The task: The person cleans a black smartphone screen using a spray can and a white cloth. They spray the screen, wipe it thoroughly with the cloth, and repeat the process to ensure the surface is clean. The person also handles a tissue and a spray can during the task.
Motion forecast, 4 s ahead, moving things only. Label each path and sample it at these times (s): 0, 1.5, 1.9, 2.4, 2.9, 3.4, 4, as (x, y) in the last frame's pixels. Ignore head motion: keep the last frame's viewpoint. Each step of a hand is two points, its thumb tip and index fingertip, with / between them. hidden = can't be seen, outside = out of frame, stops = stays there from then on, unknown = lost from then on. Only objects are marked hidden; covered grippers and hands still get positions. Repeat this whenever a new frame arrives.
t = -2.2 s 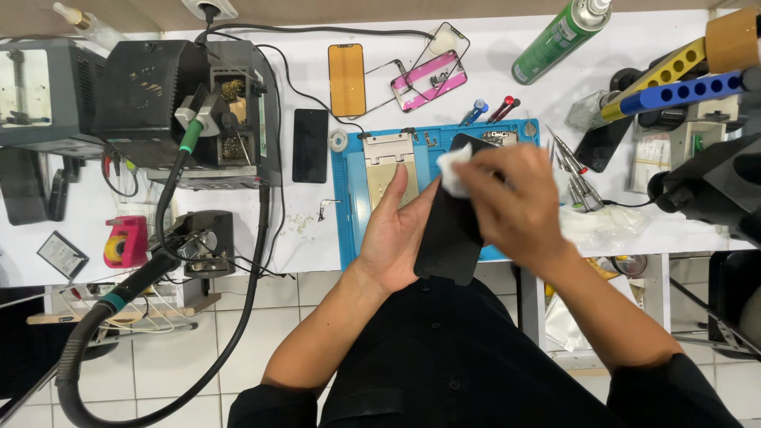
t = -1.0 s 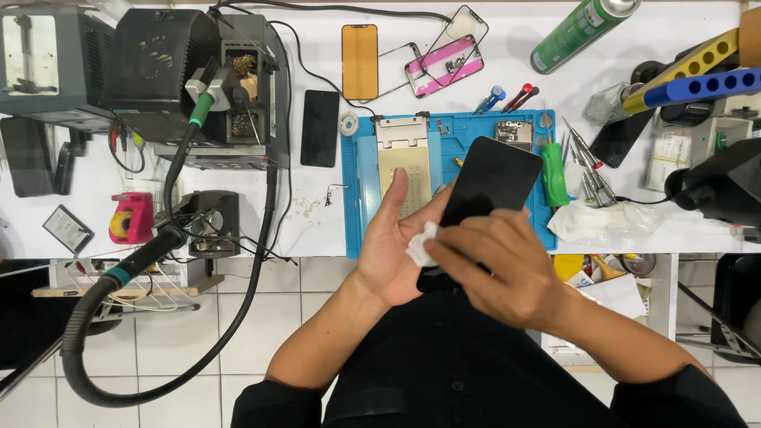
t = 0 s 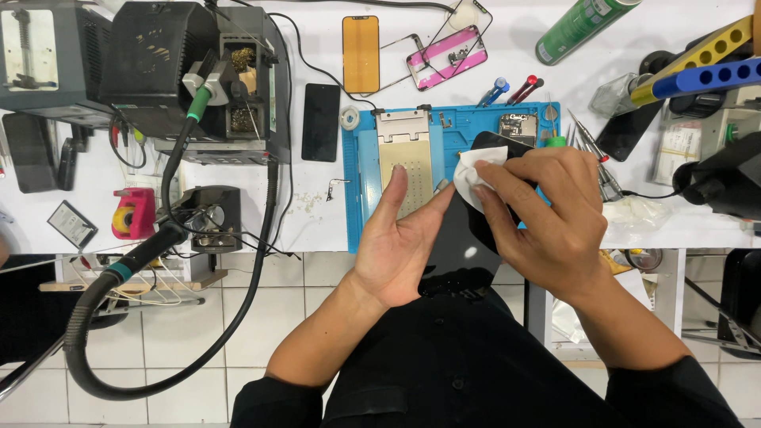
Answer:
black smartphone screen: (470, 224) (468, 210) (473, 196) stops
small white cloth: (476, 174) (463, 175) (449, 220) (443, 241) (440, 254) (445, 229) (443, 232)
left hand: (397, 170)/(488, 174) (384, 165)/(477, 160) (380, 163)/(474, 156) (380, 164)/(481, 156) stops
right hand: (486, 180)/(481, 176) (482, 184)/(465, 184) (470, 234)/(451, 228) (468, 247)/(448, 244) (467, 259)/(446, 251) (467, 238)/(450, 232) (465, 241)/(448, 237)

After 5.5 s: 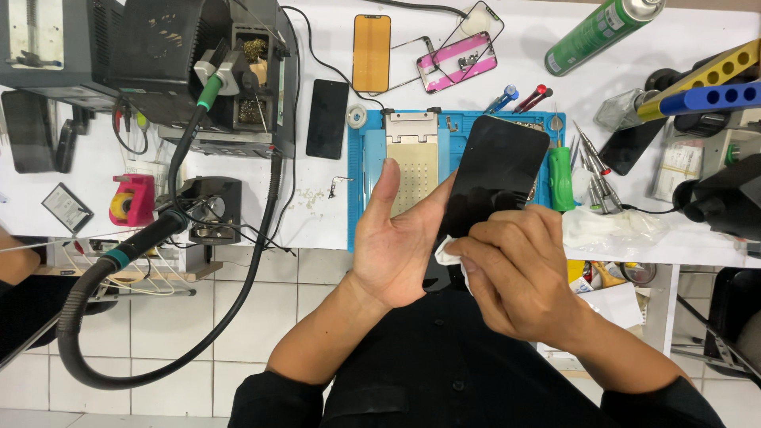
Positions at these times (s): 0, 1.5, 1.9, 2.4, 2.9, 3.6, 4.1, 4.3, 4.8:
small white cloth: (448, 252) (471, 235) (471, 237) (473, 236) (469, 238) (472, 234) (469, 237) (463, 240) (514, 225)
left hand: (390, 162)/(498, 162) (392, 162)/(495, 162) (394, 165)/(496, 163) (391, 162)/(492, 161) (390, 161)/(492, 163) (388, 160)/(490, 161) (387, 161)/(488, 161) (387, 160)/(487, 157) (381, 159)/(476, 155)
right hand: (474, 255)/(454, 250) (462, 231)/(471, 230) (463, 232)/(471, 233) (465, 231)/(473, 232) (462, 231)/(470, 234) (465, 226)/(472, 229) (462, 230)/(469, 234) (460, 231)/(466, 235) (514, 218)/(529, 224)

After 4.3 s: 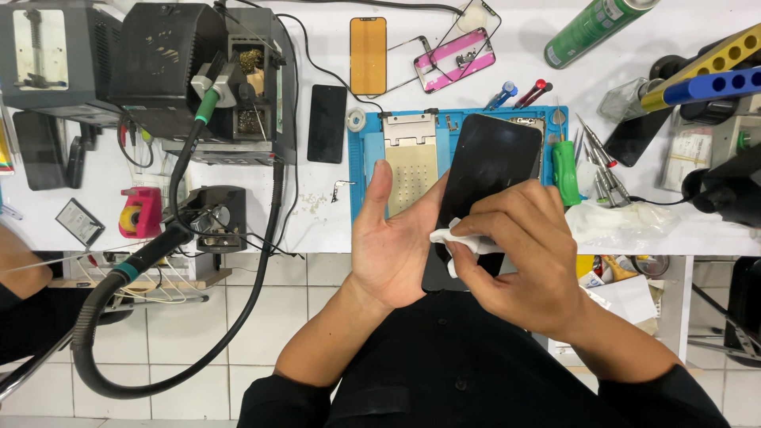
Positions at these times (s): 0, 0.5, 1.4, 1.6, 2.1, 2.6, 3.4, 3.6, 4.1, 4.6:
black smartphone screen: (482, 197) (482, 205) (527, 174) (571, 172) (590, 183) (584, 176) (534, 171) (517, 169) (476, 168) (468, 180)
small white cloth: (460, 243) (511, 225) hidden hidden (581, 280) (584, 270) (559, 253) (547, 248) (505, 246) (491, 260)
left hand: (382, 165)/(482, 157) (376, 163)/(471, 155) (474, 203)/(495, 153) (491, 221)/(487, 222) (516, 226)/(506, 232) (513, 223)/(500, 230) (476, 214)/(456, 225) (473, 209)/(458, 220) (431, 211)/(419, 220) (421, 212)/(405, 220)
right hand: (457, 233)/(462, 237) (510, 219)/(525, 225) (514, 243)/(505, 242) (526, 246)/(541, 275) (527, 258)/(535, 261) (530, 253)/(536, 268) (510, 239)/(513, 254) (499, 236)/(497, 227) (468, 236)/(470, 224) (458, 243)/(463, 231)

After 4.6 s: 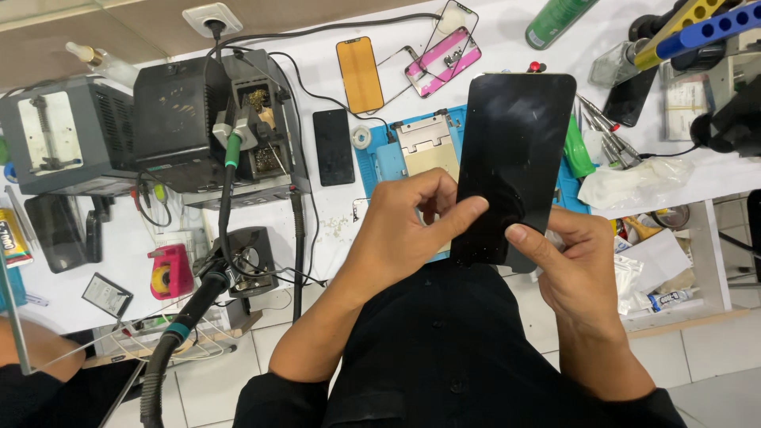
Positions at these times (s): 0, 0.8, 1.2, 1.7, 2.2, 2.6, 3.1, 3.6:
black smartphone screen: (511, 170) (488, 197) (445, 173) (464, 178) (476, 209) (474, 208) (478, 171) (469, 176)
small white cloth: (552, 241) (532, 282) (569, 208) (528, 210) stops
green spray can: (558, 18) (558, 18) (567, 10) outside outside outside (588, 239) (559, 268)
left hand: (481, 209)/(462, 221) (454, 155)/(529, 128) (405, 148)/(454, 118) (425, 153)/(464, 122) (425, 179)/(476, 145) (419, 179)/(478, 144) (446, 141)/(490, 116) (438, 150)/(481, 126)
right hand: (509, 234)/(510, 221) (499, 251)/(514, 273) (575, 224)/(566, 204) (553, 203)/(556, 185) outside outside (573, 234)/(588, 189) (536, 256)/(538, 220)

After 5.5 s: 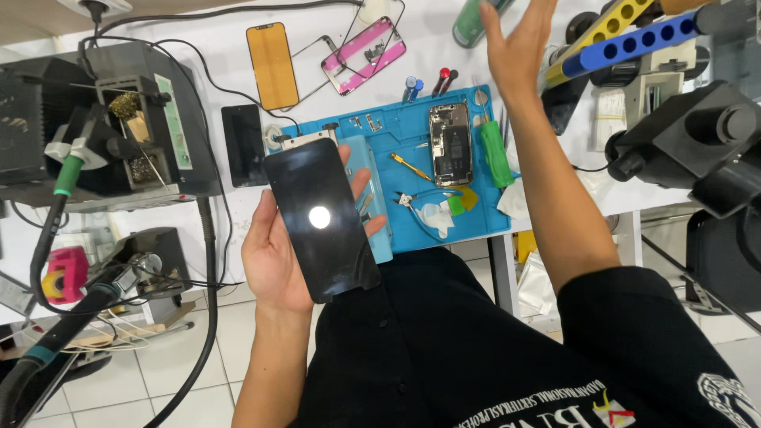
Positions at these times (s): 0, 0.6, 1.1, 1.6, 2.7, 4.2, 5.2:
black smartphone screen: (322, 219) (357, 200) (384, 213) (365, 222) (358, 208) (357, 228) (355, 202)
small white cloth: (438, 218) (430, 210) (356, 208) (321, 191) (284, 277) (302, 232) (288, 323)
left hand: (272, 195)/(324, 154) (324, 167)/(383, 146) (348, 182)/(392, 177) (329, 184)/(381, 181) (308, 186)/(360, 178) (316, 187)/(369, 178) (303, 182)/(360, 159)

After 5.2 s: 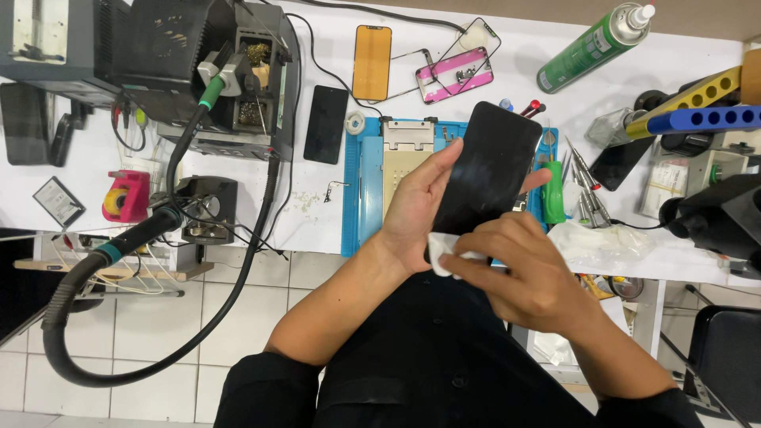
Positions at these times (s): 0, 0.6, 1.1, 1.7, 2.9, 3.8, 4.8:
black smartphone screen: (485, 181) (494, 176) (496, 173) (496, 173) (517, 175) stops
small white cloth: (442, 252) (439, 252) (450, 246) (460, 247) (474, 255) (472, 264) (485, 252)
left hand: (457, 147)/(491, 148) (466, 143)/(487, 142) (472, 138)/(519, 146) (475, 134)/(543, 138) (497, 140)/(564, 143) (495, 146)/(558, 147) (493, 145)/(535, 153)
right hand: (474, 263)/(444, 263) (472, 264)/(441, 264) (481, 256)/(451, 260) (489, 260)/(458, 260) (486, 268)/(471, 271) (495, 279)/(474, 280) (507, 272)/(494, 268)

